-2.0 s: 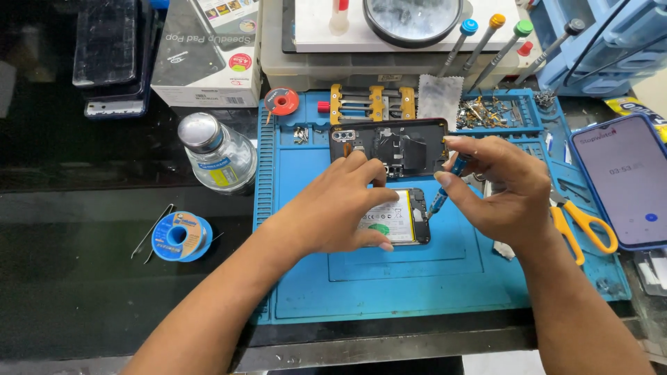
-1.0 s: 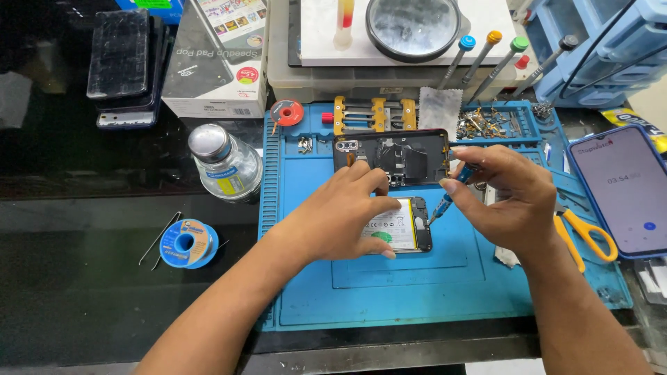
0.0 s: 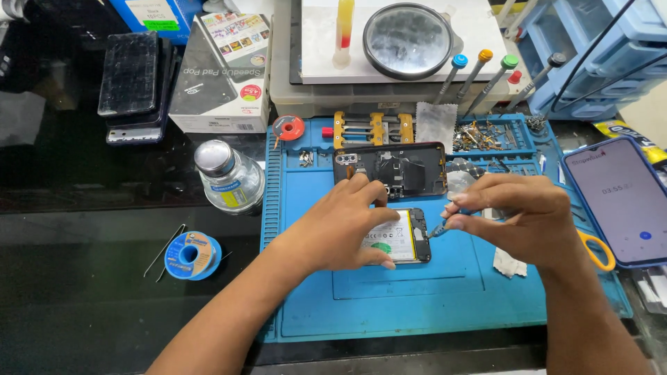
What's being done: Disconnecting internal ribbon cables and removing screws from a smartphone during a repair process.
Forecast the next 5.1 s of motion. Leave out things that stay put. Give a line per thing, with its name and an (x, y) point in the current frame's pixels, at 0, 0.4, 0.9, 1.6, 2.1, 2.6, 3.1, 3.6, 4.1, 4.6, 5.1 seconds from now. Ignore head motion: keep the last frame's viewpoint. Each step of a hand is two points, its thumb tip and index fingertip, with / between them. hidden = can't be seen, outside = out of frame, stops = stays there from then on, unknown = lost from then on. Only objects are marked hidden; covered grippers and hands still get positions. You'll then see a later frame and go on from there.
blue precision screwdriver: (450, 221) (450, 220) (448, 215) (441, 208) (445, 206) (443, 205) (442, 198) stops
opened smartphone with white battery: (375, 236) (374, 237) (374, 237) (373, 237) (369, 238) (373, 238) (373, 228) (373, 223) stops
left hand: (390, 269)/(395, 218) (389, 270)/(394, 218) (389, 270)/(394, 217) (389, 270)/(393, 218) (382, 240)/(386, 187) (381, 271)/(382, 209) (382, 256)/(375, 207) (385, 245)/(376, 202) (330, 265)/(311, 199) (334, 262)/(310, 197) (347, 179)/(342, 176)
right hand: (451, 232)/(460, 208) (458, 224)/(453, 210) (454, 217)/(453, 193) (449, 203)/(426, 185) (446, 204)/(436, 178) (444, 209)/(433, 176) (440, 199)/(433, 166) (449, 204)/(439, 173) (450, 202)/(437, 165) (452, 196)/(435, 161) (452, 198)/(435, 160)

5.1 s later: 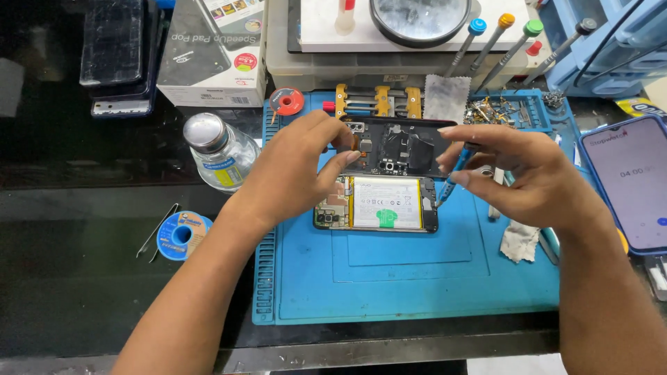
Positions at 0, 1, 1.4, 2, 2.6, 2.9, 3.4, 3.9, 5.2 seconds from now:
blue precision screwdriver: (454, 175) (454, 176) (460, 182) (460, 176) (459, 176) (462, 140) (458, 136) (463, 166) (451, 194)
left hand: (349, 157)/(344, 154) (355, 148)/(351, 153) (364, 158)/(359, 160) (371, 163)/(367, 165) (376, 170)/(372, 169) (400, 189)/(392, 172) (379, 167)/(375, 164) (364, 153)/(363, 151) (363, 153)/(360, 149)
right hand: (462, 179)/(446, 137) (450, 190)/(441, 139) (456, 195)/(452, 156) (457, 186)/(444, 149) (460, 183)/(445, 150) (454, 146)/(480, 106) (449, 142)/(477, 101) (452, 176)/(456, 129) (441, 206)/(448, 172)

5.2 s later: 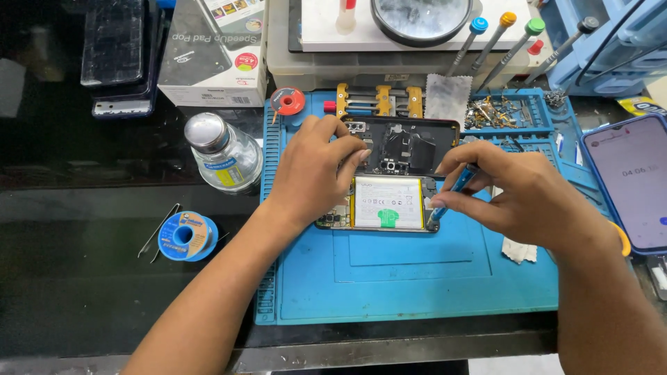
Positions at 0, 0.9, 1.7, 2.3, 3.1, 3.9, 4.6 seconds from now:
blue precision screwdriver: (452, 194) (454, 192) (456, 200) (460, 212) (463, 214) (460, 208) (451, 215)
left hand: (364, 152)/(361, 149) (365, 152)/(361, 149) (363, 151)/(359, 149) (365, 151)/(360, 148) (365, 151)/(361, 147) (363, 150)/(359, 147) (384, 232)/(393, 189)
right hand: (442, 205)/(449, 172) (442, 209)/(449, 172) (445, 219)/(444, 200) (443, 218)/(454, 198) (458, 222)/(451, 212) (445, 211)/(470, 206) (459, 226)/(473, 218)

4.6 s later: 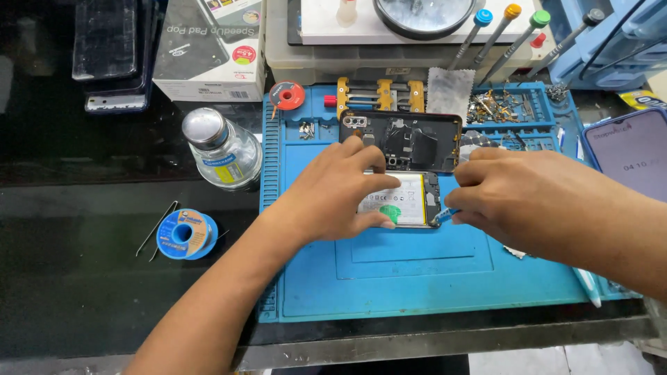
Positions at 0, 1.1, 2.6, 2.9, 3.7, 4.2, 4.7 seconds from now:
blue precision screwdriver: (454, 210) (453, 209) (462, 201) (466, 202) (460, 203) (464, 190) (468, 152)
left hand: (386, 227)/(396, 185) (384, 233)/(395, 193) (385, 234)/(395, 193) (386, 233)/(395, 194) (395, 218)/(405, 201) (413, 219)/(413, 201) (382, 157)/(381, 157)
right hand: (462, 221)/(476, 213) (469, 214)/(462, 208) (452, 218)/(469, 197) (452, 216)/(475, 198) (463, 216)/(455, 202) (465, 209)/(458, 190) (469, 168)/(468, 145)

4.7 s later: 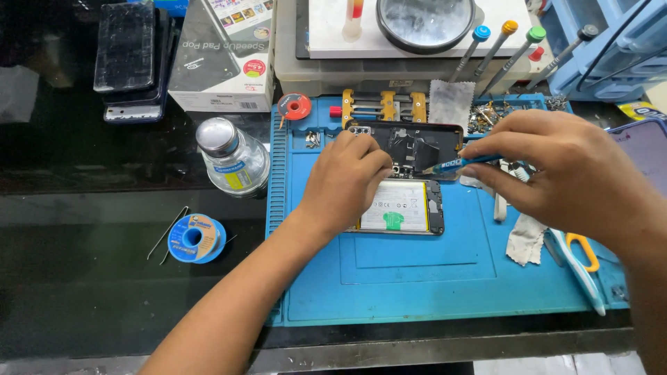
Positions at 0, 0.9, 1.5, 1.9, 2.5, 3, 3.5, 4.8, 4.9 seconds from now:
blue precision screwdriver: (469, 161) (484, 202) (481, 212) (481, 215) (476, 211) (476, 210) (479, 210) stops
left hand: (386, 166)/(385, 166) (411, 239)/(411, 200) (408, 243)/(411, 206) stops
right hand: (470, 176)/(469, 155) (489, 217)/(483, 198) (480, 224)/(480, 208) (464, 224)/(494, 219) (462, 245)/(472, 205) (465, 237)/(478, 200) (464, 226)/(494, 208) (478, 232)/(473, 215) (470, 230)/(488, 212)

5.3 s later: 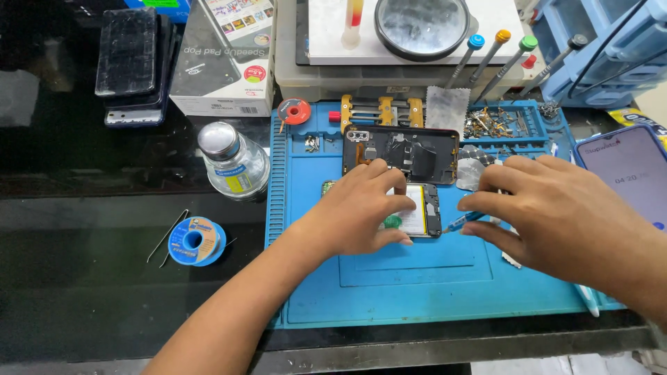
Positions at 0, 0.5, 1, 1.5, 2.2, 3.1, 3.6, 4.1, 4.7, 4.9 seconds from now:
blue precision screwdriver: (475, 216) (473, 219) (473, 217) (474, 217) (476, 212) (460, 163) (476, 176) (487, 178) (441, 174) (435, 179)
left hand: (407, 246)/(410, 209) (407, 245)/(409, 208) (406, 245)/(409, 210) (407, 245)/(409, 209) (406, 232)/(414, 212) (383, 172)/(382, 169) (396, 196)/(394, 178) (422, 237)/(415, 214) (367, 139)/(364, 144) (362, 142)/(361, 145)
right hand: (472, 237)/(467, 211) (482, 237)/(467, 219) (481, 235)/(470, 218) (476, 235)/(469, 219) (479, 229)/(473, 212) (458, 172)/(461, 155) (504, 177)/(494, 166) (496, 185)/(476, 164) (424, 194)/(439, 176) (428, 193)/(434, 181)

